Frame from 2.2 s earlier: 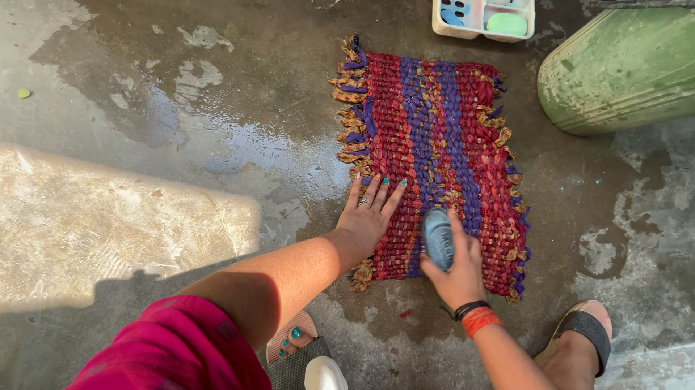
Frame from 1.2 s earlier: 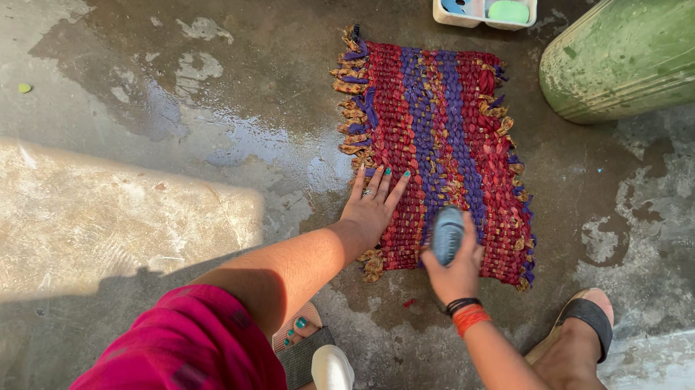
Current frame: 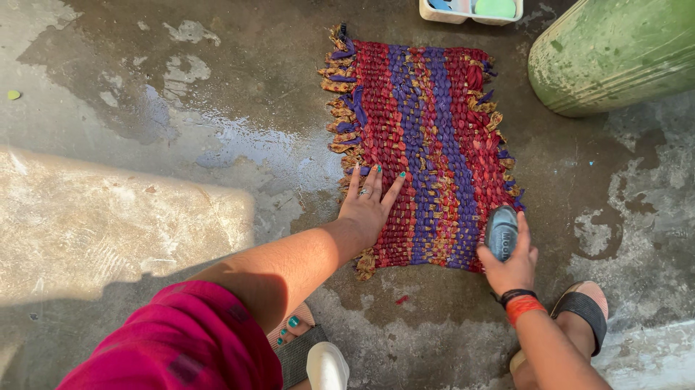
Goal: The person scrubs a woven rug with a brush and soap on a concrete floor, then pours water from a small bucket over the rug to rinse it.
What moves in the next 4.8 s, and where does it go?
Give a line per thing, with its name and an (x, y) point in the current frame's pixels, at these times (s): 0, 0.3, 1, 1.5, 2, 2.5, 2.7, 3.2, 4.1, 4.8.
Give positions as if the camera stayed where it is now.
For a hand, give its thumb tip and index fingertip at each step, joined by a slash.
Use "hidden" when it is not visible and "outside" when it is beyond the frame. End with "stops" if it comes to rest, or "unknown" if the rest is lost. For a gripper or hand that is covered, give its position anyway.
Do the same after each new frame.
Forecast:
blue oval scrub brush: (501, 234) (388, 247) (388, 251) (442, 237) (495, 224) (456, 203) (540, 192) (472, 172) (440, 175) (450, 126)
left hand: (364, 228)/(400, 178) (366, 230)/(397, 178) (365, 232)/(395, 179) (363, 229)/(394, 180) (361, 226)/(392, 178) (361, 226)/(385, 172) (359, 228)/(382, 171) (358, 229)/(375, 169) (362, 233)/(376, 162) (428, 212)/(379, 142)
right hand: (480, 250)/(528, 212) (372, 269)/(405, 216) (373, 277)/(403, 223) (425, 256)/(468, 216) (479, 243)/(517, 200) (445, 232)/(473, 180) (509, 205)/(559, 171) (464, 201)/(477, 143) (443, 201)/(447, 148) (457, 159)/(424, 111)

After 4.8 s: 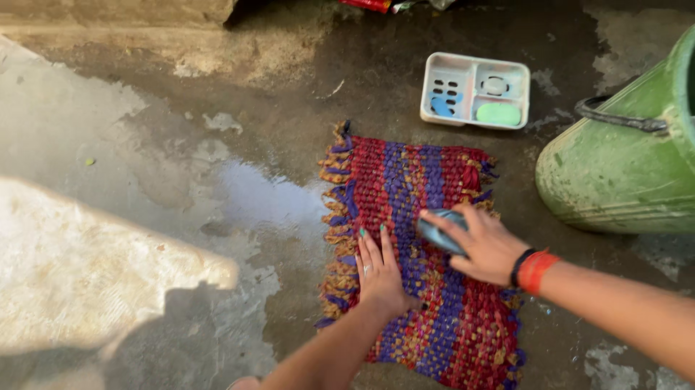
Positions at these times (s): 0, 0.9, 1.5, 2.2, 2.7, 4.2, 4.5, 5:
blue oval scrub brush: (445, 231) (448, 167) (427, 144) (387, 222) (378, 211) (436, 221) (470, 191) (487, 191)
left hand: (421, 313)/(380, 231) (425, 298)/(361, 237) (427, 307)/(356, 243) (421, 307)/(353, 243) (425, 307)/(356, 244) (432, 304)/(364, 238) stops
right hand: (452, 264)/(418, 213) (456, 191)/(439, 151) (423, 169)/(407, 125) (397, 237)/(361, 211) (383, 234)/(358, 196) (437, 247)/(421, 200) (466, 213)/(460, 166) (477, 215)/(480, 165)

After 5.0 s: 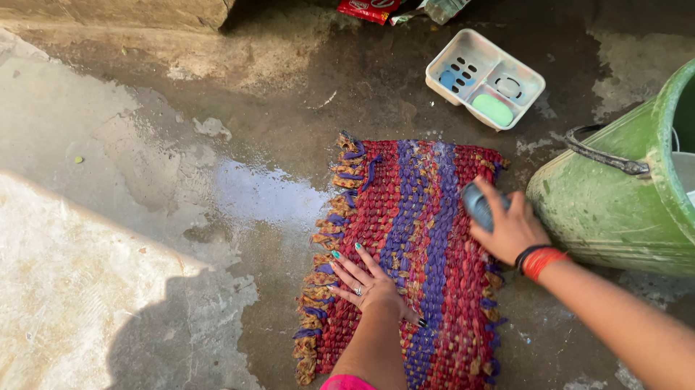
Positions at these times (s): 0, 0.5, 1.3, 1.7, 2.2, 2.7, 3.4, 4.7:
blue oval scrub brush: (484, 206) (480, 217) (451, 230) (433, 243) (421, 249) (441, 221) (438, 241) (438, 241)
right hand: (472, 231)/(478, 180) (467, 243)/(464, 194) (446, 253)/(438, 207) (436, 267)/(410, 227) (423, 273)/(397, 232) (439, 244)/(426, 197) (411, 215)/(415, 206) (411, 221)/(394, 210)

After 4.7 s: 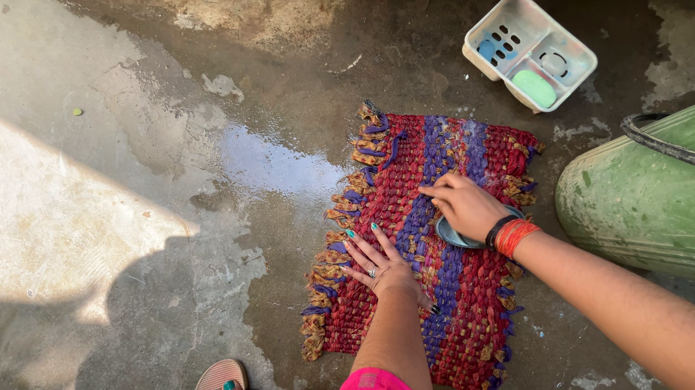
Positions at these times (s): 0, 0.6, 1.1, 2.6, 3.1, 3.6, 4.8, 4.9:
blue oval scrub brush: (469, 229) (469, 229) (446, 225) (431, 238) (432, 250) (434, 269) (484, 212) (477, 216)
right hand: (437, 202)/(419, 189) (431, 217)/(418, 212) (447, 251)/(423, 210) (437, 257)/(423, 201) (432, 279)/(417, 224) (437, 299)/(417, 242) (480, 239)/(473, 182) (471, 242)/(471, 183)

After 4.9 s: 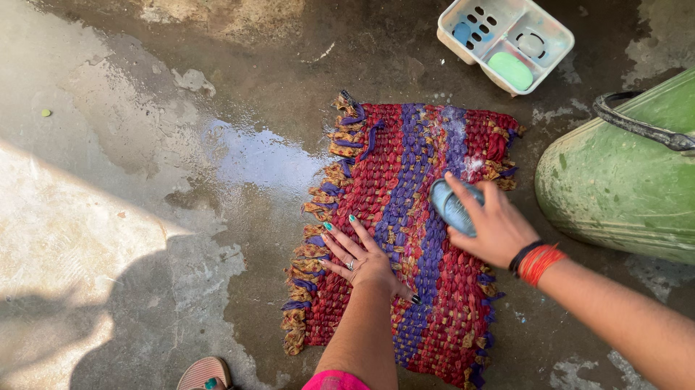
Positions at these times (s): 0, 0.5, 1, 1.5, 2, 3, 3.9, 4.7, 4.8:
blue oval scrub brush: (455, 206) (465, 194) (443, 185) (454, 157) (423, 153) (379, 165) (468, 164) (434, 153) (483, 119)
right hand: (452, 232)/(450, 173) (459, 222)/(465, 162) (439, 210)/(442, 152) (447, 185)/(465, 126) (417, 179)/(432, 122) (381, 194)/(379, 134) (455, 183)/(484, 132) (430, 179)/(445, 119) (462, 139)/(499, 85)

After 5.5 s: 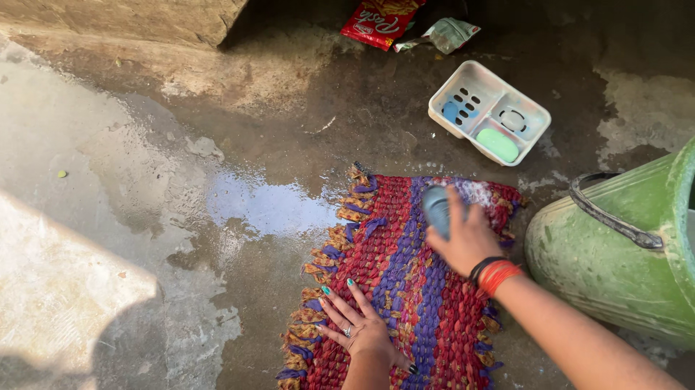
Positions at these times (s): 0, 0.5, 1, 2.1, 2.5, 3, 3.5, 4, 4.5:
blue oval scrub brush: (440, 213) (426, 239) (437, 246) (406, 301) (427, 247) (425, 255) (421, 268) (431, 263) (429, 261)
right hand: (431, 231)/(455, 184) (422, 264)/(435, 212) (436, 272)/(446, 216) (413, 323)/(403, 259) (426, 273)/(439, 219) (422, 280)/(435, 221) (418, 291)/(435, 235) (431, 288)/(443, 230) (429, 287)/(439, 228)

